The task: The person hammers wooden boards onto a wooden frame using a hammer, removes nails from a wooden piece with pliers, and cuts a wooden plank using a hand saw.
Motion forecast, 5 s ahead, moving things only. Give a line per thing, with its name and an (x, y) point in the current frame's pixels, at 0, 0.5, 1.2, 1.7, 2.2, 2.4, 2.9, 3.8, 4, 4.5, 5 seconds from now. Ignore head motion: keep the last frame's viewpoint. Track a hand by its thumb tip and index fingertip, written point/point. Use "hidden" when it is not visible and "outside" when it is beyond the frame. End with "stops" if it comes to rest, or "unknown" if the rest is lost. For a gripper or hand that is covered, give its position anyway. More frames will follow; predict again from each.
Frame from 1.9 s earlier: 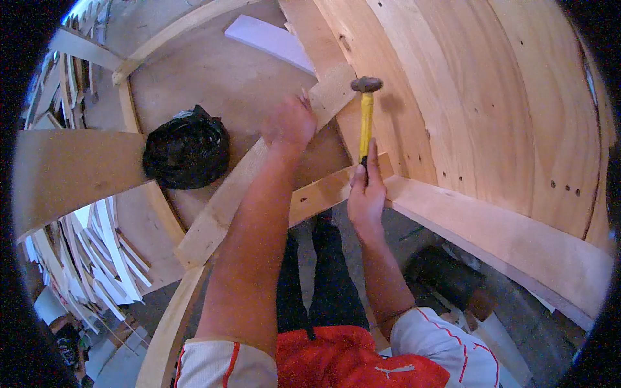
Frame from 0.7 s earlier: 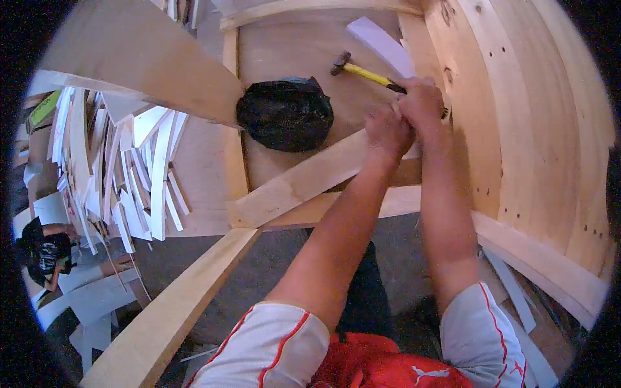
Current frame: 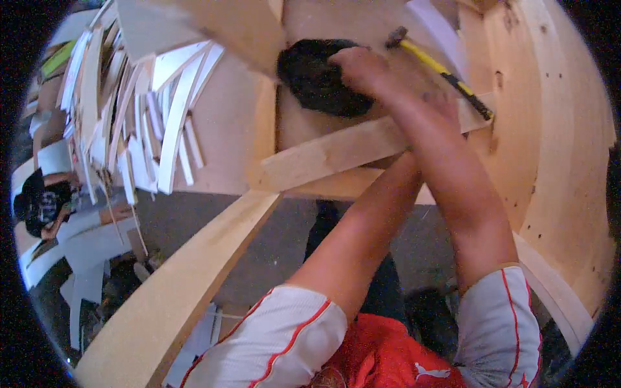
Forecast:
small metal nail: hidden (342, 74) (355, 87) hidden hidden hidden (331, 149) (279, 181) stops
left hand: (458, 112)/(445, 88) (427, 147)/(410, 114) (244, 175)/(232, 161) (271, 176)/(273, 151) (269, 174)/(267, 148) (270, 177)/(266, 150) (267, 181)/(265, 146) (267, 177)/(268, 144) (271, 186)/(274, 144) (272, 182)/(274, 172) (283, 189)/(279, 179)
right hand: (348, 73)/(332, 61) (352, 70)/(355, 67) (349, 89)/(353, 84) (338, 83)/(331, 71) (335, 85)/(325, 70) (332, 74)/(331, 66) (331, 146)/(333, 135) (283, 177)/(286, 171) (285, 178)/(288, 173) (289, 179)/(288, 176) (290, 181)/(288, 180)

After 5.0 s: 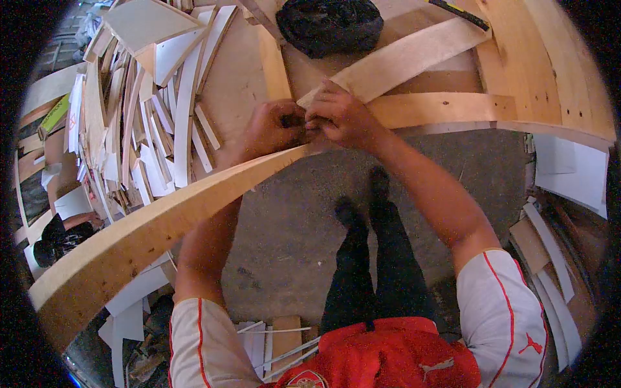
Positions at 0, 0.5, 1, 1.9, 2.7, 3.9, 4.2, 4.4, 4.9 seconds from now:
hammer with yellow and black handle: (446, 7) (446, 7) (425, 1) (384, 136) (351, 145) (389, 119) (365, 48) (366, 39) (243, 80)
left hand: (309, 132)/(304, 125) (299, 129)/(297, 126) (304, 130)/(300, 128) (301, 127)/(301, 126) (307, 129)/(305, 122) (268, 91)/(265, 81) (207, 156)/(197, 163) (191, 163)/(171, 168) (204, 161)/(190, 159)
right hand: (315, 122)/(313, 119) (316, 125)/(312, 114) (432, 12)/(439, 4) (402, 170)/(404, 151) (395, 178)/(380, 146) (423, 156)/(419, 124) (403, 69)/(395, 41) (395, 53)/(392, 32) (331, 181)/(340, 161)

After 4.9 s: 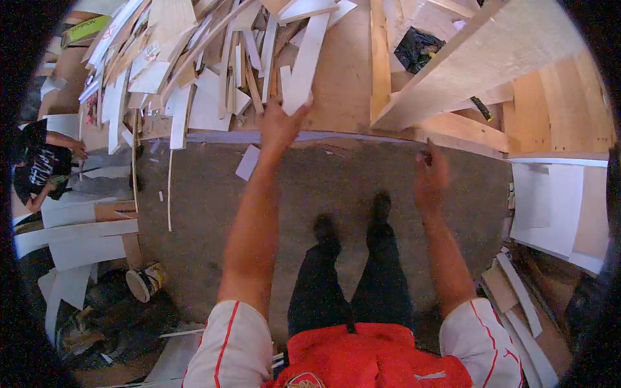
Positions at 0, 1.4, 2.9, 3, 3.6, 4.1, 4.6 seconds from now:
long white wooden strip: (308, 56) (357, 66) (354, 66) (355, 66) (356, 76) (328, 98) (348, 195)
left hand: (306, 102)/(280, 98) (376, 131)/(369, 120) (369, 62)/(356, 47) (370, 64)/(357, 47) (363, 63)/(353, 46) (341, 85)/(312, 64) (350, 213)/(328, 189)
right hand: (419, 155)/(428, 142) (406, 124)/(410, 118) (400, 123)/(405, 118) (400, 124)/(405, 119) (404, 125)/(405, 120) (402, 126)/(405, 119) (398, 125)/(404, 118)

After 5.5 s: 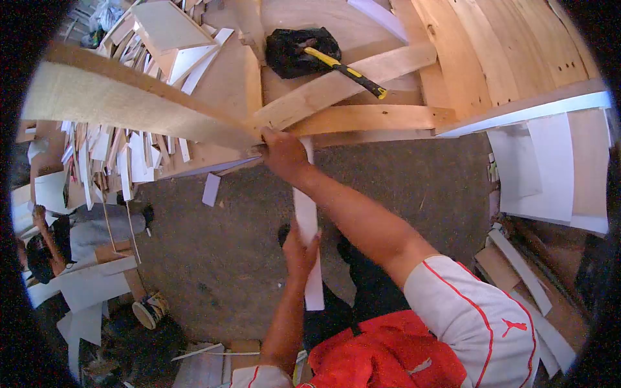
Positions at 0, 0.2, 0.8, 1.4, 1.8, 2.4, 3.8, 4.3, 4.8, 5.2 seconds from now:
long white wooden strip: (308, 223) (304, 214) (293, 188) (229, 216) (192, 219) (209, 176) (229, 151) (197, 170) (295, 86) (295, 86)
left hand: (316, 231)/(292, 215) (312, 209)/(287, 196) (289, 186)/(288, 198) (223, 216)/(217, 217) (184, 225)/(182, 227) (205, 171)/(203, 173) (235, 156)/(225, 142) (234, 151)/(231, 142) (240, 89)/(237, 91) (275, 98)/(267, 100)
right hand: (261, 148)/(266, 141) (263, 147)/(267, 140) (260, 146)/(264, 140) (262, 147)/(266, 139) (268, 147)/(266, 140) (271, 147)/(273, 139) (265, 148)/(263, 139) (269, 150)/(269, 144) (345, 77)/(358, 70) (358, 78)/(371, 79)

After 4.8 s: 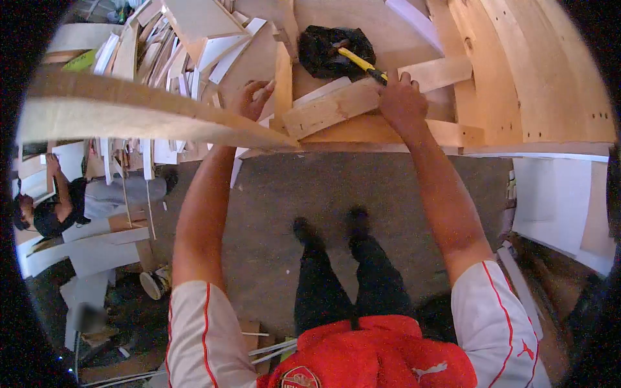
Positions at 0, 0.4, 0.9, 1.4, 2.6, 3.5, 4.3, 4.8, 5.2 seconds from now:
hammer with yellow and black handle: (369, 68) (382, 67) (368, 155) (360, 171) (316, 155) (318, 145) (317, 154) (318, 147) (323, 155)
left hand: (270, 86)/(267, 87) (305, 96)/(297, 96) (323, 100)/(311, 104) (318, 108)/(318, 98) (307, 107)/(304, 90) (307, 99)/(305, 85) (309, 101)/(306, 89) stops
right hand: (379, 86)/(392, 79) (392, 87)/(404, 89) (364, 198)/(378, 189) (356, 213)/(367, 202) (338, 200)/(337, 170) (340, 192)/(338, 161) (345, 196)/(339, 166) (344, 192)/(339, 162) (348, 198)/(345, 169)

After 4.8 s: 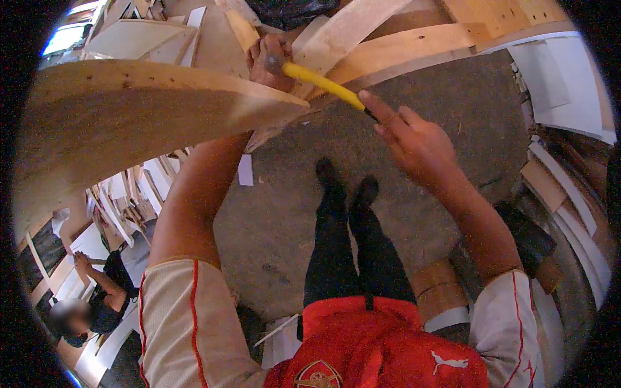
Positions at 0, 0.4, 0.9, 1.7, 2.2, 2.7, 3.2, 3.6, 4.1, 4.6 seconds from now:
hammer with yellow and black handle: (332, 87) (340, 98) (336, 99) (334, 98) (338, 95) (321, 89) (325, 88) (317, 57) (321, 66) (327, 93)
left hand: (300, 61)/(285, 45) (297, 56)/(285, 44) (292, 60)/(279, 46) (291, 54)/(280, 41) (293, 62)/(286, 46) (290, 58)/(278, 44) (288, 50)/(279, 38) (280, 37)/(272, 27) (279, 37)/(271, 26) (286, 57)/(277, 42)
right hand: (383, 131)/(363, 97) (388, 138)/(371, 105) (385, 139)/(366, 107) (379, 137)/(362, 105) (385, 134)/(366, 102) (380, 133)/(359, 99) (376, 118)/(353, 88) (369, 97)/(349, 62) (368, 100)/(349, 71) (370, 130)/(353, 100)

